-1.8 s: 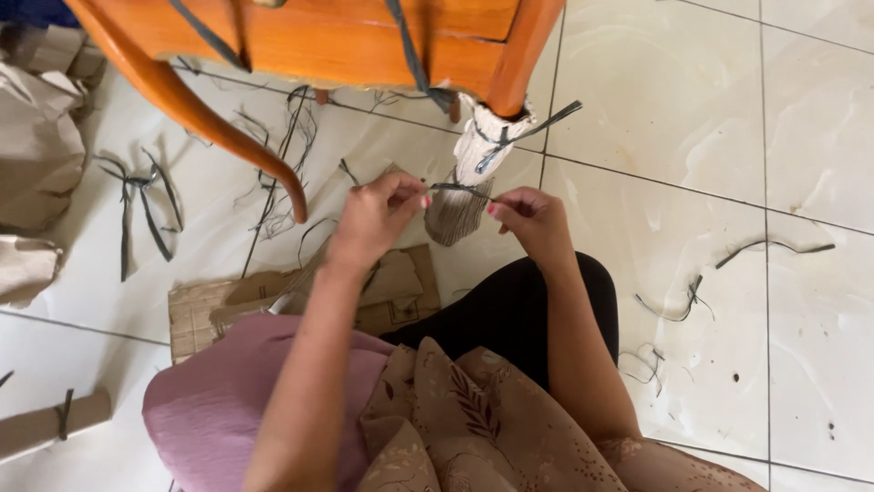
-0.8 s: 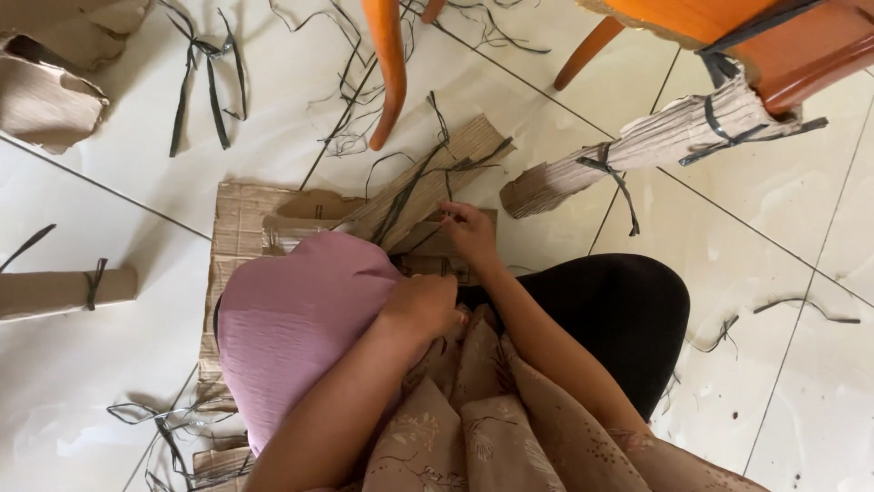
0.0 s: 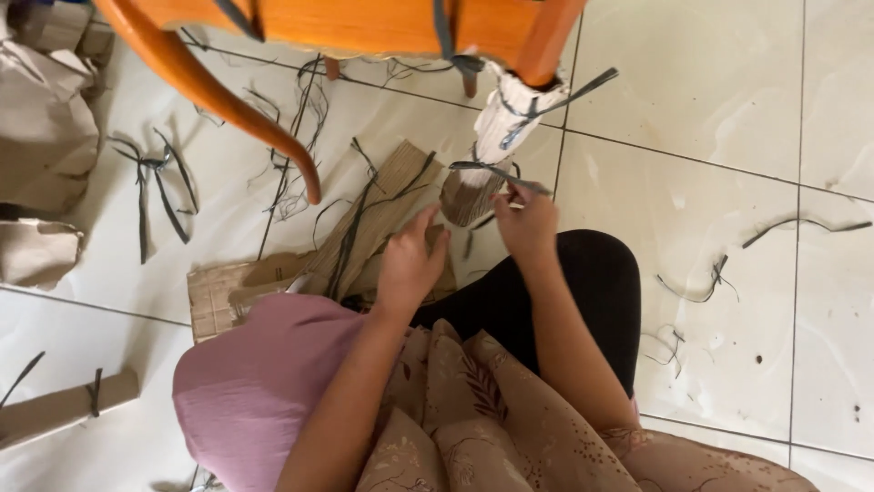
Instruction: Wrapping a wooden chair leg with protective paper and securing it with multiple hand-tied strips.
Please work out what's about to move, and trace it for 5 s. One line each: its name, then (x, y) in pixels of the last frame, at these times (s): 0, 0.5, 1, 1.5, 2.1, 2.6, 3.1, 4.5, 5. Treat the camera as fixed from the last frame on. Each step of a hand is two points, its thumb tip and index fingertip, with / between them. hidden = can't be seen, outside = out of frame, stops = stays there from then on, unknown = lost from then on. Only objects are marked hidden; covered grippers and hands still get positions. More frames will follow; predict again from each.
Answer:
dark plastic tie strip: (489, 219) (507, 184) (512, 173) (502, 179) (477, 189) (470, 197) (461, 185) (450, 196) (474, 200)
left hand: (444, 232)/(433, 204) (472, 187)/(465, 166) (464, 181)/(457, 178) (454, 175)/(461, 168) (458, 184)/(470, 170) (462, 186)/(464, 174) (459, 187)/(457, 166) (456, 208)/(469, 211) (482, 213)/(488, 219)
right hand: (500, 201)/(511, 182) (463, 228)/(486, 186) (454, 224)/(486, 182) (455, 228)/(487, 185) (474, 196)/(482, 177) (467, 199)/(470, 182) (465, 204)/(462, 194) (453, 192)/(462, 181) (500, 208)/(493, 207)

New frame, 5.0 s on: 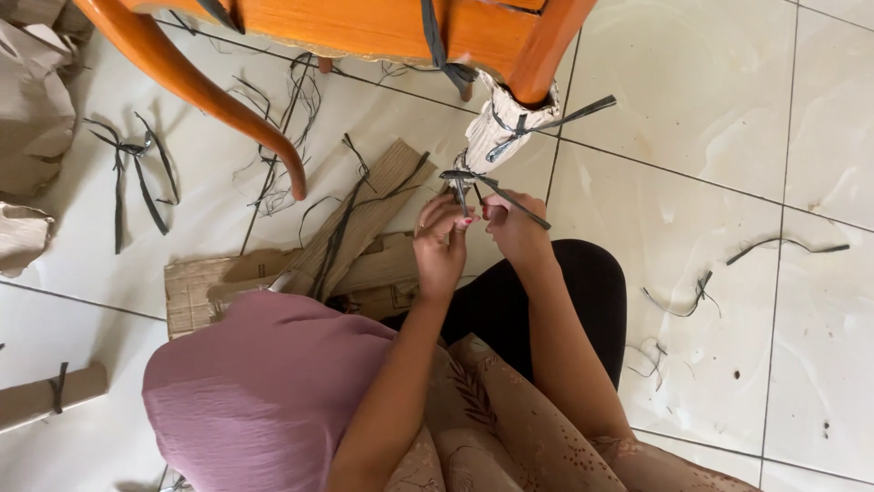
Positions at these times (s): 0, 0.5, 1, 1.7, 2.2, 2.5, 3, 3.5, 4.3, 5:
dark plastic tie strip: (466, 200) (486, 206) (474, 215) (474, 217) (448, 208) (455, 202) (453, 184) (470, 192) (468, 203) (459, 207)
left hand: (473, 214)/(479, 219) (473, 209)/(484, 200) (468, 215)/(476, 205) (464, 225)/(473, 224) (442, 207)/(442, 213) (433, 194)/(432, 189) (408, 178)/(423, 193) (458, 199)/(457, 204) (462, 199)/(463, 200) (463, 209)/(461, 199)
right hand: (491, 208)/(484, 206) (481, 226)/(475, 231) (489, 217)/(482, 218) (473, 214)/(468, 206) (507, 193)/(483, 204) (478, 231)/(473, 241) (497, 189)/(492, 191) (488, 210)/(489, 199) (474, 223)/(470, 231) (467, 205)/(469, 201)

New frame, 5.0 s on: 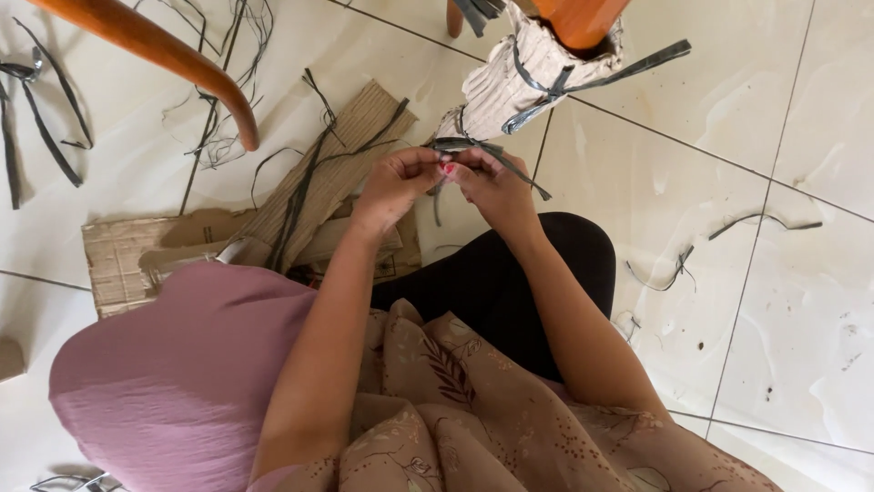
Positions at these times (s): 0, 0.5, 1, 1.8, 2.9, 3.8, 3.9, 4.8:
orange wooden side table with drawer: (576, 19) (576, 19) (576, 19) (576, 19) (576, 19) (576, 19) (576, 19) outside
corrugated paper leg wrap: (505, 89) (505, 89) (505, 89) (505, 89) (505, 89) (505, 89) (505, 89) (522, 74)
dark plastic tie strip: (442, 171) (445, 164) (447, 163) (451, 158) (450, 117) stops
thin frayed dark tie strip: (322, 139) (322, 139) (322, 139) (322, 139) (322, 139) (318, 144) (325, 188) (484, 158)
left hand: (445, 171)/(443, 159) (438, 158)/(437, 162) (442, 169)/(443, 170) (440, 169)/(442, 160) (409, 304)/(384, 295) (416, 300)/(415, 310) (412, 284)/(409, 304) (214, 26)/outside
right hand: (453, 169)/(454, 164) (454, 165)/(460, 159) (459, 160)/(470, 152) (466, 161)/(461, 157) (435, 226)/(440, 207) (327, 198)/(328, 196) (345, 188)/(349, 188) (489, 126)/(513, 94)

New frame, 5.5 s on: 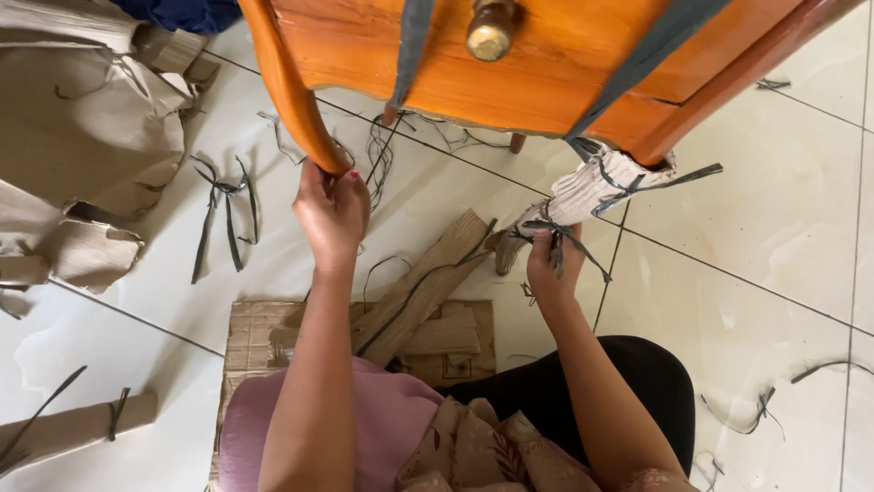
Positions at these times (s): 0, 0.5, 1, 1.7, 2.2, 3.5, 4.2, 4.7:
orange wooden side table with drawer: (505, 68) (490, 68) (359, 205) stops
corrugated paper leg wrap: (576, 195) (585, 187) (590, 207) stops
thin frayed dark tie strip: (549, 260) (554, 259) (557, 285) (545, 237) (542, 264) (518, 286) (516, 297) (518, 286)
long corrugated cardboard strip: (421, 287) (421, 287) (445, 276) (409, 276) stops
left hand: (350, 170)/(338, 151) (355, 160)/(330, 139) (456, 262)/(448, 234) (455, 263)/(448, 244) (476, 239)/(488, 220) (519, 294)/(524, 294) (524, 312)/(523, 309) (513, 268)/(507, 271)
right hand: (543, 231)/(568, 201) (540, 225)/(562, 204) (558, 301)/(564, 295) (547, 239)/(543, 239) (528, 241)/(521, 241) (531, 327)/(526, 332) (517, 282)/(518, 288) (515, 298)/(519, 289)

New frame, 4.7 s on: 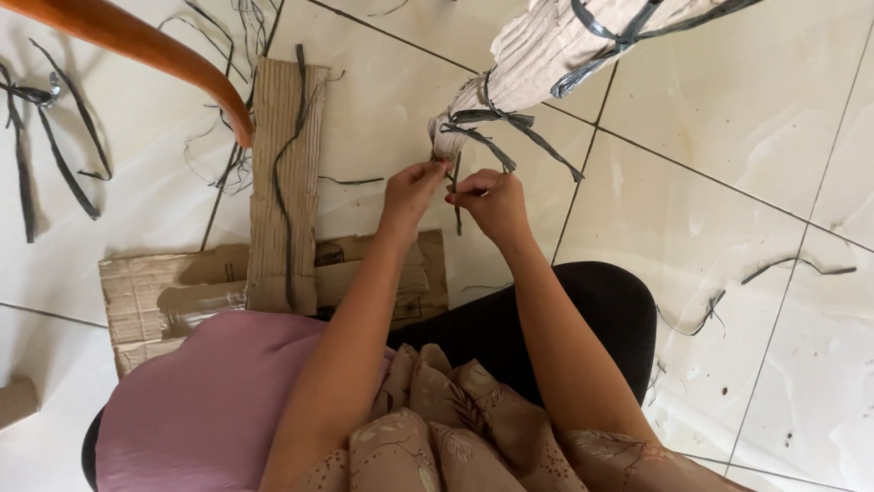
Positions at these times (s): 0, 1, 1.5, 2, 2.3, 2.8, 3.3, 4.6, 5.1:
thin frayed dark tie strip: (453, 184) (448, 166) (440, 180) (444, 189) (434, 190) (449, 170) (458, 172) (457, 188) (455, 193)
left hand: (447, 161)/(442, 166) (438, 172)/(434, 152) (422, 176)/(425, 180) (411, 177)/(422, 196) (408, 153)/(422, 163) (383, 143)/(393, 156) (448, 174)/(438, 168) (456, 176)/(448, 170) (456, 177)/(447, 170)
right hand: (450, 201)/(454, 189) (452, 182)/(463, 179) (448, 201)/(455, 190) (465, 220)/(453, 220) (452, 234)/(442, 245) (499, 201)/(494, 204) (483, 179)/(489, 193) (490, 175)/(493, 173) (455, 185)/(458, 178)

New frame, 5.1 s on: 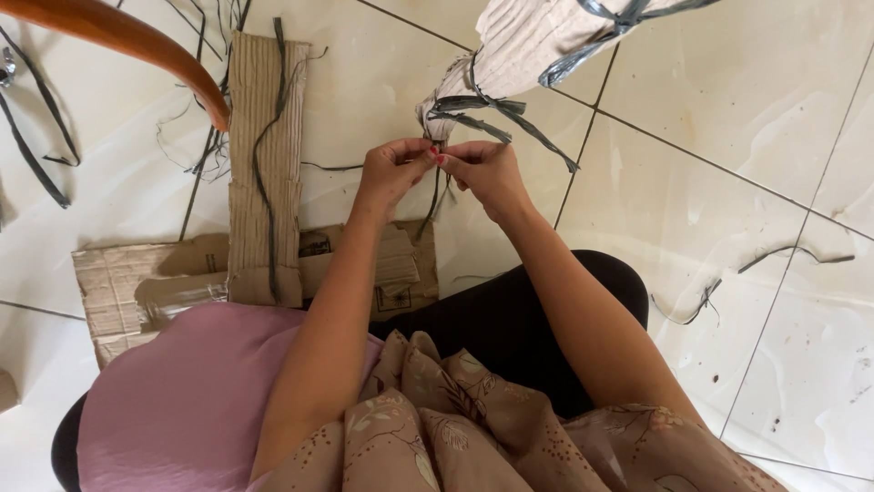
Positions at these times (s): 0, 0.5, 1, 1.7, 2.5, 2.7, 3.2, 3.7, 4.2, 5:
orange wooden side table with drawer: (130, 31) (130, 31) (130, 31) (130, 31) (130, 31) (130, 31) (130, 31) outside outside outside
corrugated paper leg wrap: (519, 49) (519, 49) (519, 49) (519, 49) (519, 49) (519, 49) (519, 49) outside outside outside
thin frayed dark tie strip: (438, 167) (439, 151) (438, 148) (427, 142) (423, 145) (425, 144) (449, 101) stops
left hand: (441, 155)/(432, 148) (435, 157)/(434, 161) (433, 152)/(438, 155) (424, 148)/(423, 142) (401, 157)/(402, 158) (403, 177)/(404, 173) (270, 198)/(271, 185) outside (195, 11)/outside (307, 113)/(273, 110)
right hand: (439, 163)/(443, 156) (445, 158)/(448, 152) (437, 150)/(448, 142) (436, 142)/(447, 124) (449, 137)/(453, 137) (449, 156)/(448, 156) (437, 180)/(453, 179) (435, 97)/(449, 82) (443, 90)/(454, 104) (470, 70)/(479, 82)

